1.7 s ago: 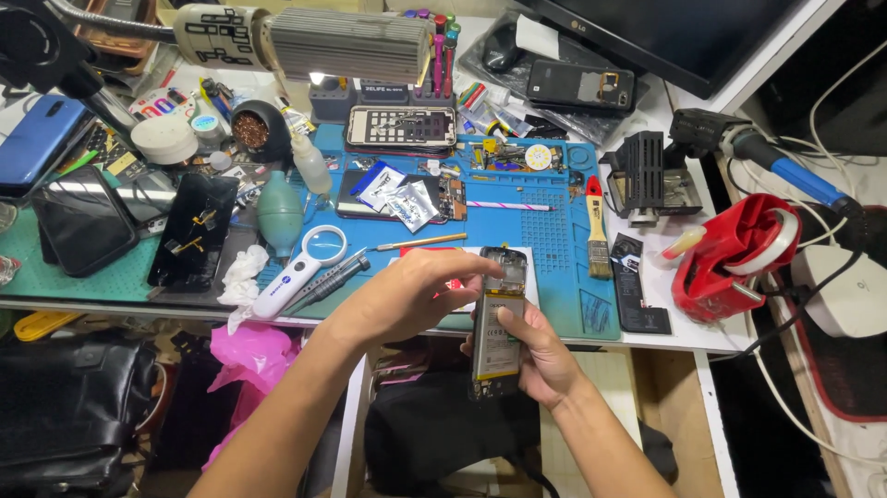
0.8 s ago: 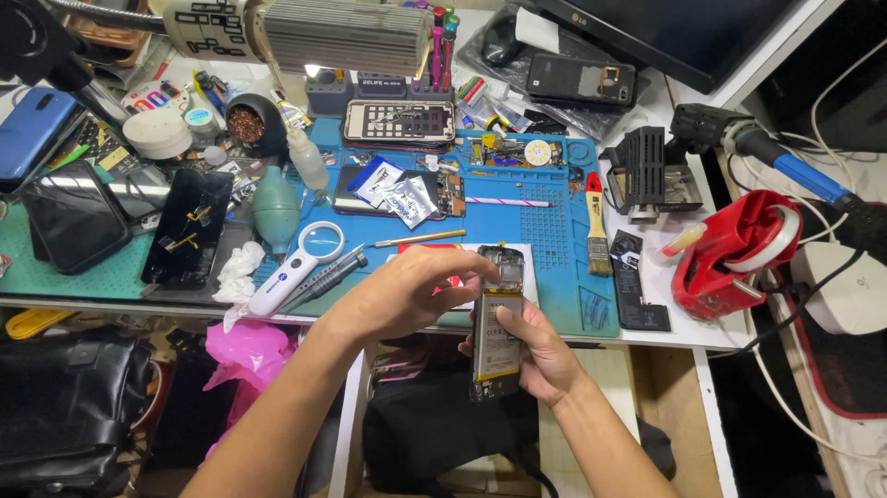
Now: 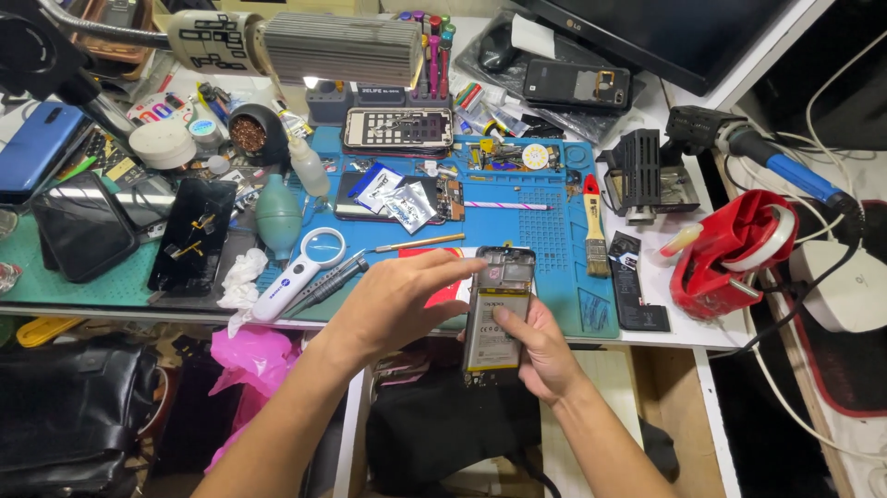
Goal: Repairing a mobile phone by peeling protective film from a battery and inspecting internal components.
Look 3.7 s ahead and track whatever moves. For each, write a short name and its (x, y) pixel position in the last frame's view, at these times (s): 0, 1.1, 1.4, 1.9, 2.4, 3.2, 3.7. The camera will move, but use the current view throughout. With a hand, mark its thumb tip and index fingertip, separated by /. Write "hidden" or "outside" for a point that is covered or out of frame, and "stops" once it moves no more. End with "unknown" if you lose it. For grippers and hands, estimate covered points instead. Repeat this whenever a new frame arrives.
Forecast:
left hand: (461, 305)/(484, 266) (474, 302)/(476, 302) (476, 303)/(476, 303) (471, 304)/(469, 307) (471, 305)/(469, 307) (471, 315)/(477, 295) (482, 311)/(483, 295)

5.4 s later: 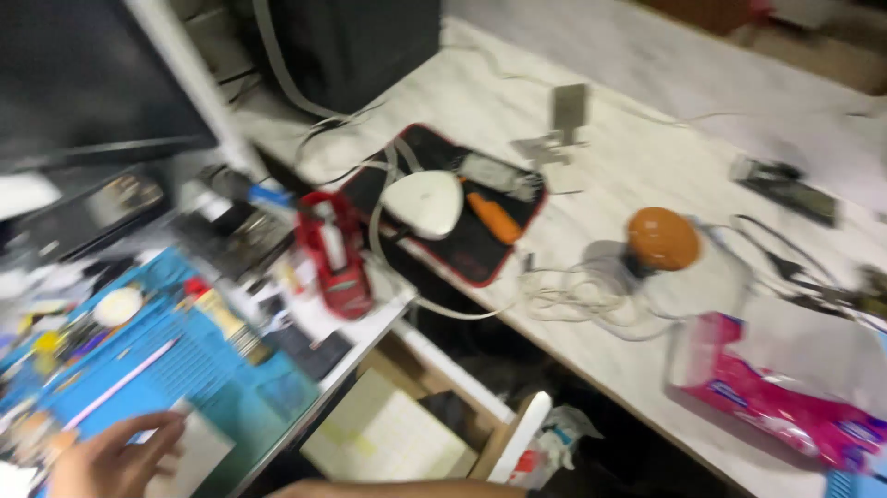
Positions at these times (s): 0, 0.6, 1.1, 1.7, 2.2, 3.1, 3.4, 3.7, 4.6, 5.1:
opened phone chassis with battery: hidden outside outside outside outside (210, 445) (196, 481) (194, 484) outside outside
tiny gold flex cable: hidden hidden hidden (166, 448) hidden hidden hidden hidden hidden (155, 464)
left hand: (178, 428)/(181, 429) (166, 448)/(183, 450) (169, 449)/(175, 446) (146, 457)/(162, 442) outside outside (35, 496)/outside (48, 463)/outside outside outside
right hand: outside outside outside outside outside (198, 435)/(157, 432) (175, 479)/(134, 482) (171, 481)/(134, 467) (166, 458)/outside (168, 476)/outside

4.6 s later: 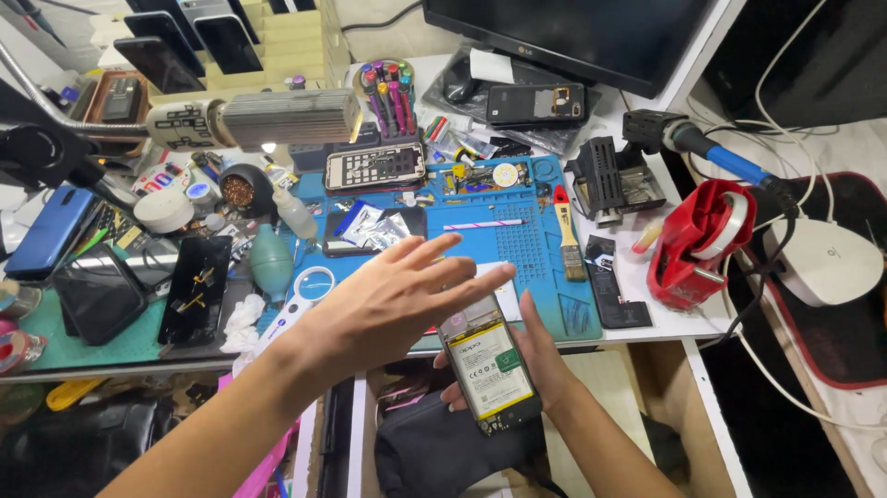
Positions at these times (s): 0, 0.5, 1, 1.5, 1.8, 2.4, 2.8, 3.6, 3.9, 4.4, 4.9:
opened phone chassis with battery: (488, 362) (490, 385) (529, 315) (475, 378) (490, 362) (546, 303) (528, 311) (531, 311) (539, 309) (478, 361) (461, 401)
silver anti-static parts packet: (389, 231) (389, 231) (389, 231) (389, 231) (389, 231) (389, 231) (386, 236) (387, 232) (391, 232) (396, 199) (498, 279)
left hand: (445, 307)/(503, 272) (448, 334)/(534, 311) (399, 275)/(428, 186) (415, 259)/(440, 182) (424, 242)/(454, 175) (403, 208)/(411, 187) (382, 252)/(366, 237) (336, 226)/(335, 212) (377, 239)/(374, 227) (382, 207)/(381, 213) (470, 273)/(463, 288)
right hand: (528, 293)/(441, 334) (519, 305)/(438, 350) (578, 276)/(502, 275) (487, 320)/(426, 371) (507, 303)/(439, 336) (589, 271)/(533, 260) (578, 275)/(512, 267) (581, 276)/(513, 271) (590, 275)/(522, 268) (499, 304)/(431, 332) (458, 339)/(412, 392)

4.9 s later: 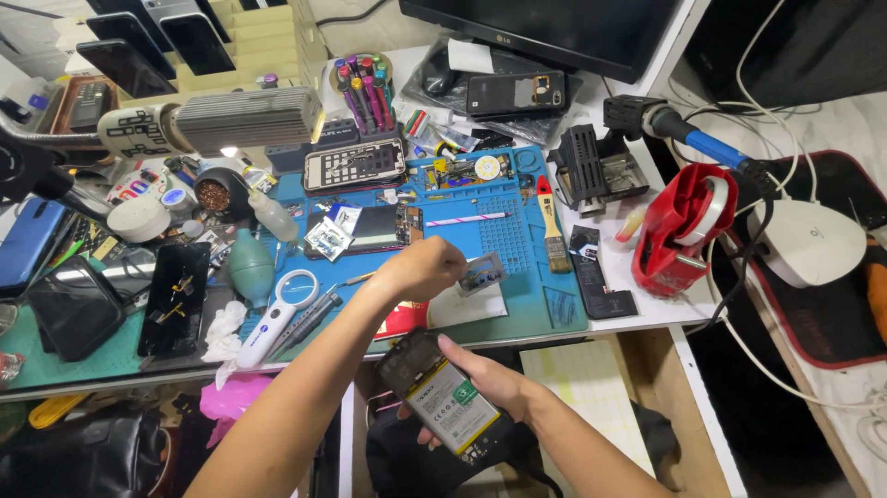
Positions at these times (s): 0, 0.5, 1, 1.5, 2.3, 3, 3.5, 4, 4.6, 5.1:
opened phone chassis with battery: (446, 400) (448, 401) (447, 402) (446, 401) (460, 370) (514, 301) (492, 318) (527, 338) (530, 313) (531, 316)
silver anti-static parts packet: (481, 274) (478, 280) (479, 254) (484, 268) (455, 221) (476, 367) hidden hidden hidden hidden
left hand: (452, 269)/(446, 285) (447, 268)/(458, 287) (456, 248)/(460, 261) (473, 259)/(470, 265) (438, 224)/(433, 234) (467, 357)/(481, 358) (465, 379)/(482, 375) (506, 390)/(520, 390) (507, 356)/(521, 362) (475, 399)/(484, 429)
right hand: (441, 337)/(397, 393) (439, 338)/(397, 388) (439, 342)/(396, 394) (440, 339)/(398, 394) (468, 309)/(410, 358) (555, 258)/(485, 261) (549, 267)/(473, 265) (648, 263)/(617, 237) (644, 266)/(622, 244) (639, 263)/(623, 246)

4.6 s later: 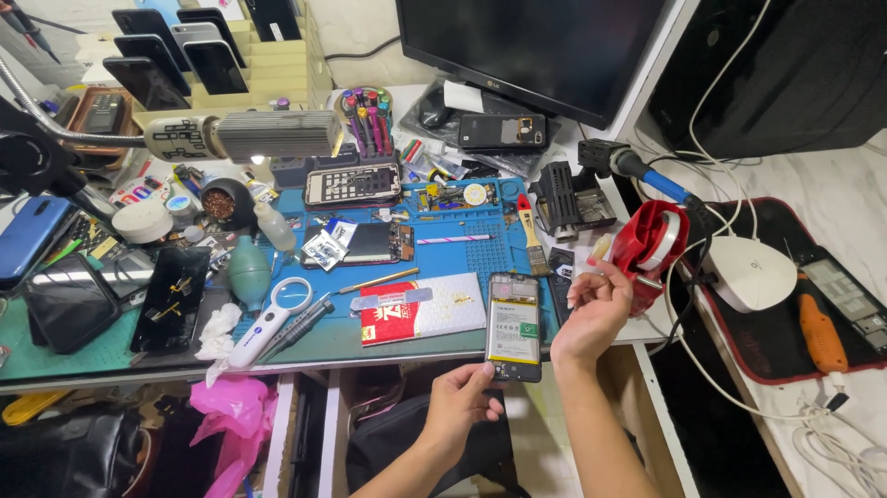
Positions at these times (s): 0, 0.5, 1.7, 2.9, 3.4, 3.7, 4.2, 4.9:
silver anti-static parts packet: hidden hidden (411, 387) (401, 388) (396, 401) (403, 392) (405, 384) (400, 396)
pink plastic bag: (236, 421) (236, 421) (221, 441) (213, 445) stops
dark precision screwdriver: (298, 332) (298, 332) (298, 332) (298, 332) (298, 332) (298, 332) (309, 333) (317, 335)
left hand: (493, 365)/(504, 372) (463, 402)/(469, 432) (219, 438)/(243, 412) (342, 297)/(342, 286) (254, 351)/(246, 324) (259, 351)/(245, 322) (305, 349)/(316, 346) (124, 351)/(140, 334)
right hand: (615, 286)/(597, 266) (610, 282)/(597, 268) (403, 374)/(394, 395) (393, 380)/(389, 394) (385, 395)/(411, 415) (394, 374)/(404, 403) (400, 368)/(401, 392) (389, 387)/(408, 414)

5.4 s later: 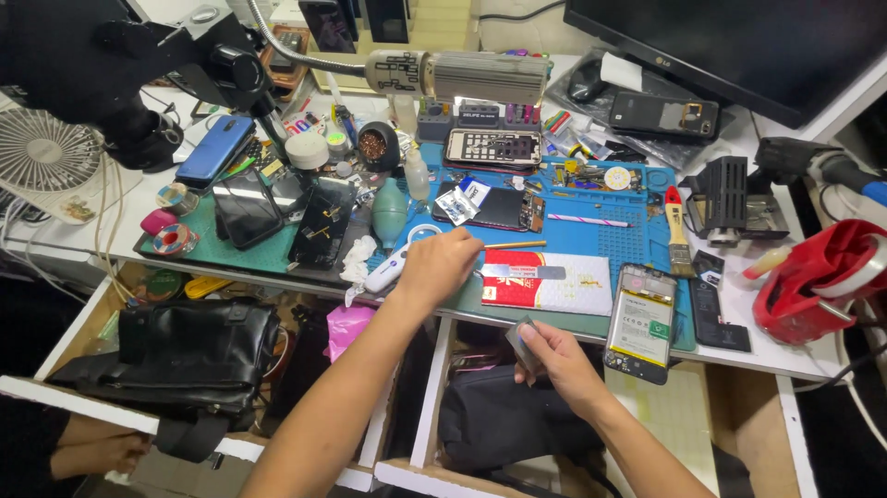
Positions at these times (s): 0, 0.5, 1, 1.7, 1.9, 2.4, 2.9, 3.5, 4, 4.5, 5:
silver anti-static parts packet: (525, 346) (524, 336) (537, 321) (537, 329) (538, 327) (542, 345) (536, 333) (536, 343) (537, 319) (539, 331) (539, 332)
gold-handled craft knife: (510, 245) (509, 243) (502, 263) (489, 303) (497, 302) (484, 316) (446, 317) (477, 338) (484, 330) (504, 387) (505, 390)
left hand: (473, 254)/(478, 249) (478, 240)/(487, 239) (448, 228)/(455, 239) (517, 315)/(511, 333) (521, 316)/(512, 335) (517, 331)/(523, 326) (453, 301)/(475, 305) (515, 329)/(511, 320) (525, 318)/(516, 306) (524, 368)/(525, 347) (529, 369)/(530, 354)
right hand: (522, 328)/(522, 354) (536, 328)/(511, 336) (551, 317)/(523, 326) (532, 337)/(529, 342) (535, 337)/(530, 338) (545, 333)/(538, 341) (546, 325)/(529, 329) (539, 329)/(524, 332) (546, 331)/(542, 319) (544, 331)/(541, 329) (543, 335)/(544, 329)

